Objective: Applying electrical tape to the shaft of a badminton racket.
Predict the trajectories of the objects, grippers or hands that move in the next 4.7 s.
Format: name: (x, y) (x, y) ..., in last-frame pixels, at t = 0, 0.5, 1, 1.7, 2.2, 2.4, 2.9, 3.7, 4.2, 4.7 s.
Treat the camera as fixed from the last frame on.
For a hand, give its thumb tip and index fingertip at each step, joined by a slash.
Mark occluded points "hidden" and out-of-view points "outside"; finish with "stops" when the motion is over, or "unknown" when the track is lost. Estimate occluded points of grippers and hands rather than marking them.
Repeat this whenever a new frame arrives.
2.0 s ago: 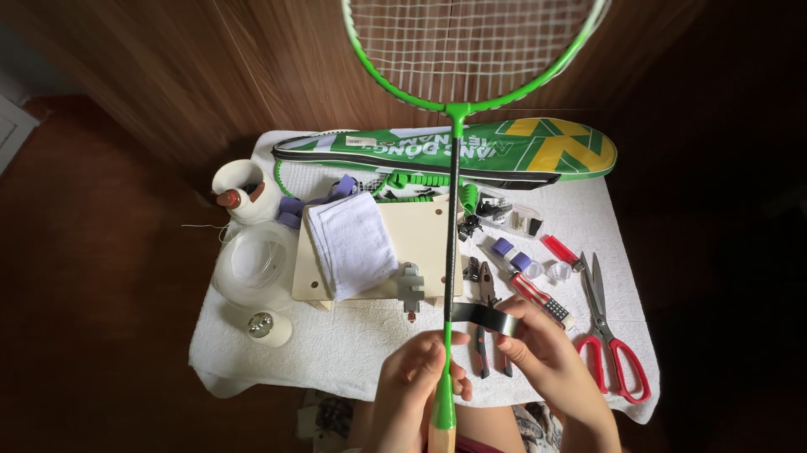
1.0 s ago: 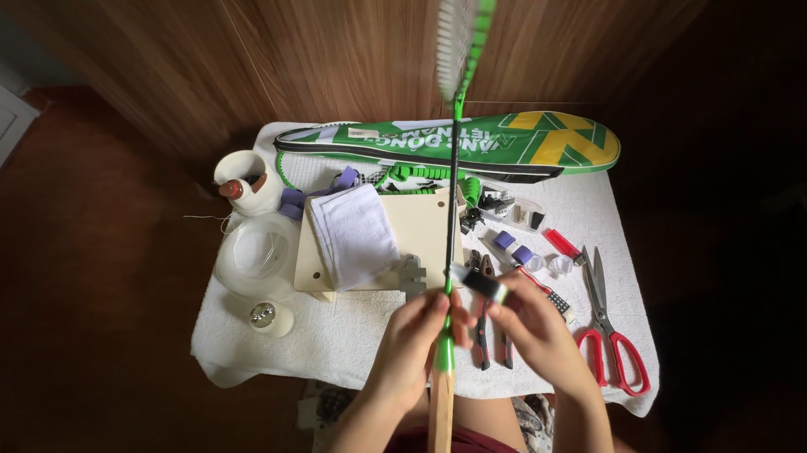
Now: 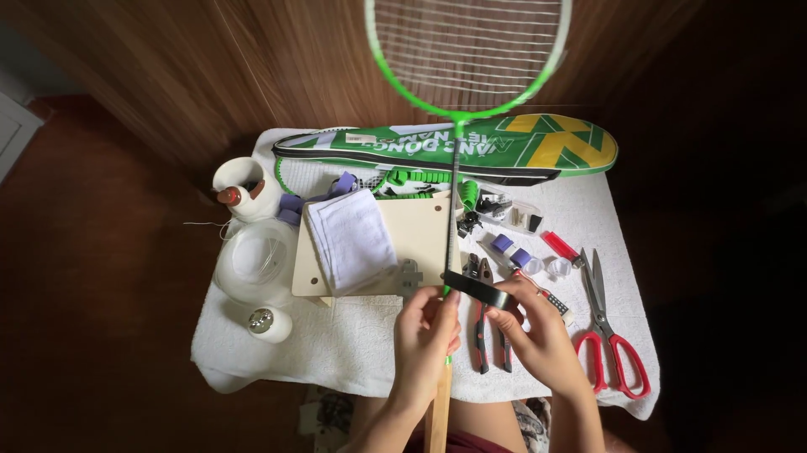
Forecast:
green badminton racket: (455, 166) (452, 180) (470, 184) (475, 185) (468, 188) (477, 184) (440, 191) (489, 170) (541, 167) (567, 183)
roll of black electrical tape: (484, 292) (487, 304) (498, 317) (490, 321) (484, 326) (483, 320) (472, 323) (477, 311) (468, 299) (486, 284)
left hand: (455, 300)/(458, 305) (440, 310)/(459, 323) (466, 358)/(471, 346) (463, 352)/(473, 369) (439, 345)/(450, 364) (445, 346)/(455, 340) (442, 349)/(466, 354) (454, 358)/(449, 368) (462, 364)/(458, 397) (470, 354)/(452, 342)
right hand: (488, 314)/(487, 296) (483, 324)/(486, 304) (499, 338)/(499, 317) (488, 344)/(488, 320) (478, 347)/(480, 323) (477, 339)/(477, 323) (476, 351)/(475, 334) (481, 338)/(484, 320) (505, 325)/(479, 288) (491, 295)/(482, 288)

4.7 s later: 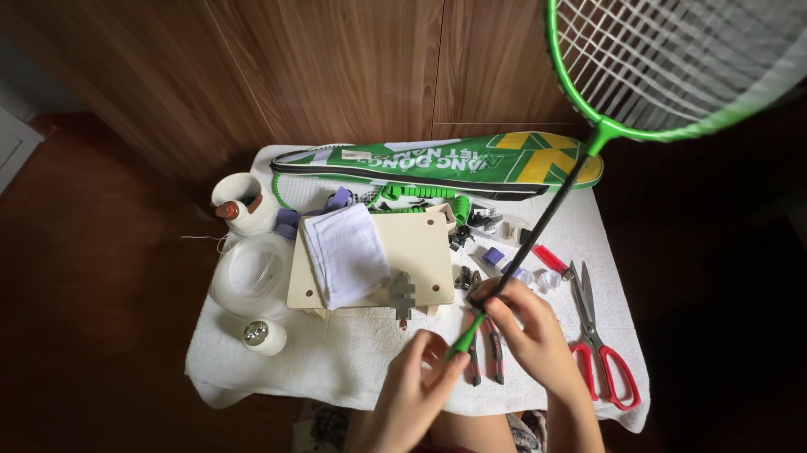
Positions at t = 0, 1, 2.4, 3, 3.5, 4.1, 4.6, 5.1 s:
green badminton racket: (560, 196) (485, 155) (508, 178) (536, 177) (536, 168) (522, 180) (544, 179) (516, 151)
roll of black electrical tape: (483, 294) (464, 294) (457, 297) (470, 282) (467, 294) (453, 299) (469, 283) (478, 279)
left hand: (468, 364)/(451, 352) (455, 371)/(449, 352) (429, 344)/(467, 339) (450, 353)/(432, 340) (458, 356)/(440, 373) (454, 395)/(433, 403) (440, 346)/(437, 348) (448, 341)/(434, 354)
right hand: (488, 305)/(479, 299) (459, 313)/(466, 300) (495, 285)/(463, 266) (485, 272)/(482, 276) (480, 309)/(474, 308) (475, 311)/(458, 295) (477, 295)/(464, 286) (472, 296)/(482, 266)

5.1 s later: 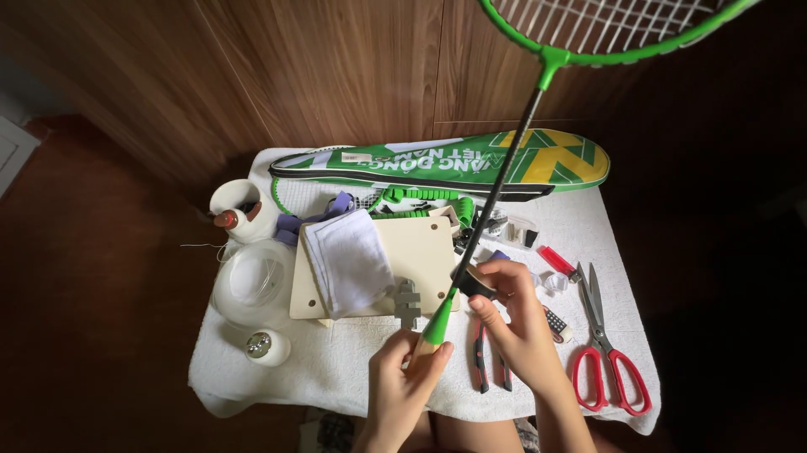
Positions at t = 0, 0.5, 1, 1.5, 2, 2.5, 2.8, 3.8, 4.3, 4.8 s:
green badminton racket: (513, 151) (459, 184) (478, 187) (488, 189) (451, 184) (474, 153) (527, 174) (487, 126) (492, 128) (501, 139)
roll of black electrical tape: (477, 283) (447, 296) (461, 300) (468, 296) (457, 299) (462, 301) (450, 305) (455, 297) (462, 304) (447, 300)
left hand: (447, 348)/(433, 360) (470, 379)/(468, 387) (468, 379)/(466, 379) (457, 362)/(452, 367) (429, 355)/(445, 380) (416, 365)/(442, 412) (439, 372)/(452, 430) (408, 341)/(406, 342) (406, 352)/(415, 377) (400, 368)/(421, 423)
right hand: (470, 302)/(480, 271) (454, 307)/(450, 280) (468, 314)/(456, 295) (466, 308)/(460, 290) (456, 320)/(452, 285) (466, 320)/(468, 301) (446, 319)/(448, 312) (467, 351)/(493, 278) (464, 317)/(464, 298) (455, 311)/(454, 302)

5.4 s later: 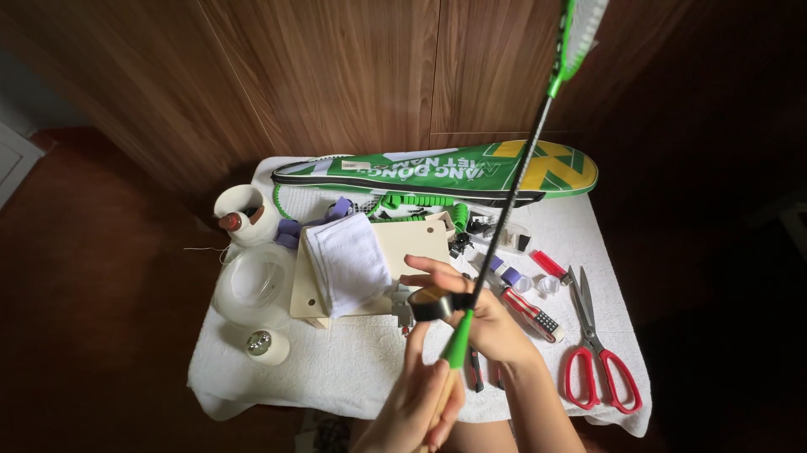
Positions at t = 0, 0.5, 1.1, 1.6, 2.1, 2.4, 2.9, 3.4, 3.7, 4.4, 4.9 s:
green badminton racket: (526, 161) (498, 165) (439, 131) (447, 123) (441, 140) (421, 174) (437, 164) (465, 156) (487, 165) (485, 162) (560, 189)
roll of black electrical tape: (431, 305) (411, 286) (440, 297) (470, 292) (468, 306) (472, 314) (469, 311) (468, 306) (472, 310) (477, 307) (467, 311)
left hand: (443, 366)/(439, 316) (429, 345)/(405, 299) (416, 331)/(419, 316) (414, 345)/(443, 348) (453, 388)/(469, 360) (456, 384)/(455, 340) (429, 345)/(449, 325) (434, 342)/(452, 340) (429, 343)/(458, 353) (426, 346)/(455, 362) (473, 364)/(494, 349)
right hand: (440, 317)/(437, 274) (435, 323)/(428, 272) (443, 311)/(445, 285) (470, 300)/(478, 290) (465, 311)/(475, 303) (471, 318)/(481, 316) (471, 320)/(480, 311) (469, 315)/(476, 308) (465, 315)/(474, 303) (476, 308)/(481, 303) (458, 301)/(461, 305)

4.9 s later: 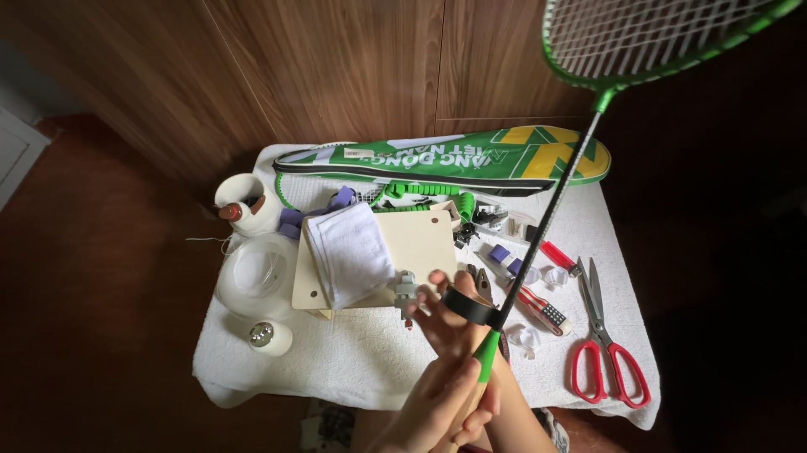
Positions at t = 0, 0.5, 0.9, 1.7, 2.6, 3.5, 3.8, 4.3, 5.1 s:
green badminton racket: (566, 176) (552, 177) (502, 149) (509, 157) (481, 159) (458, 159) (454, 161) (449, 157) (445, 170)
roll of black electrical tape: (468, 305) (482, 322) (466, 320) (453, 281) (435, 262) (427, 254) stops
red-handled scissors: (600, 333) (600, 333) (600, 333) (600, 333) (609, 336) (450, 404) (430, 368) (425, 374) (426, 343)
left hand: (474, 360)/(496, 343) (476, 366)/(468, 310) (440, 348)/(434, 307) (427, 315)/(421, 277) (417, 298)/(410, 262) (420, 288)/(410, 259) (420, 288)/(411, 259) (419, 288)/(407, 258) (417, 293)/(406, 264)
right hand: (459, 294)/(462, 298) (463, 292)/(460, 263) (456, 363)/(477, 311) (451, 303)/(458, 281) (600, 372)/(630, 377) (431, 421)/(386, 430) (463, 393)/(410, 419) (459, 401)/(409, 430) (450, 371)/(398, 390)

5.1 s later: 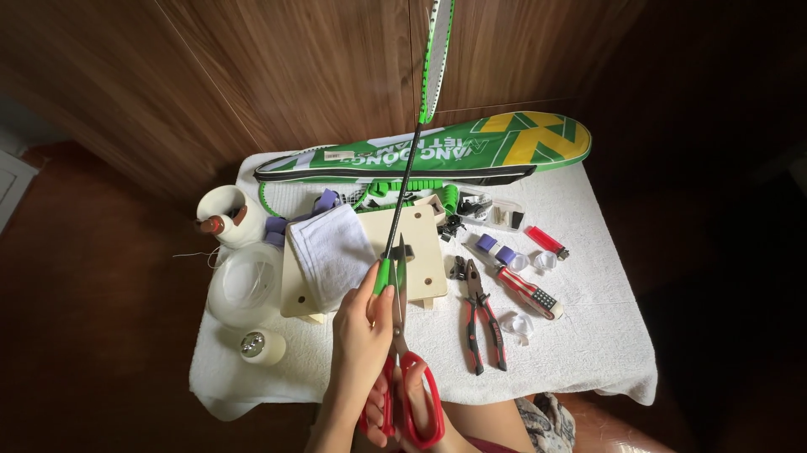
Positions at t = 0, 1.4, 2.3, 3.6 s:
green badminton racket: (409, 166) (374, 147) (376, 144) (468, 161)
roll of black electrical tape: (403, 253) (395, 255) (357, 199) (357, 199)
red-handled scissors: (398, 340) (392, 334) (584, 312) (560, 317)
left hand: (390, 291)/(378, 262) (370, 301)/(358, 268) (378, 339)/(373, 301) (390, 374)/(386, 314)
right hand: (428, 365)/(379, 389) (415, 356)/(378, 389) (581, 342)/(611, 330) (420, 329)/(429, 335)

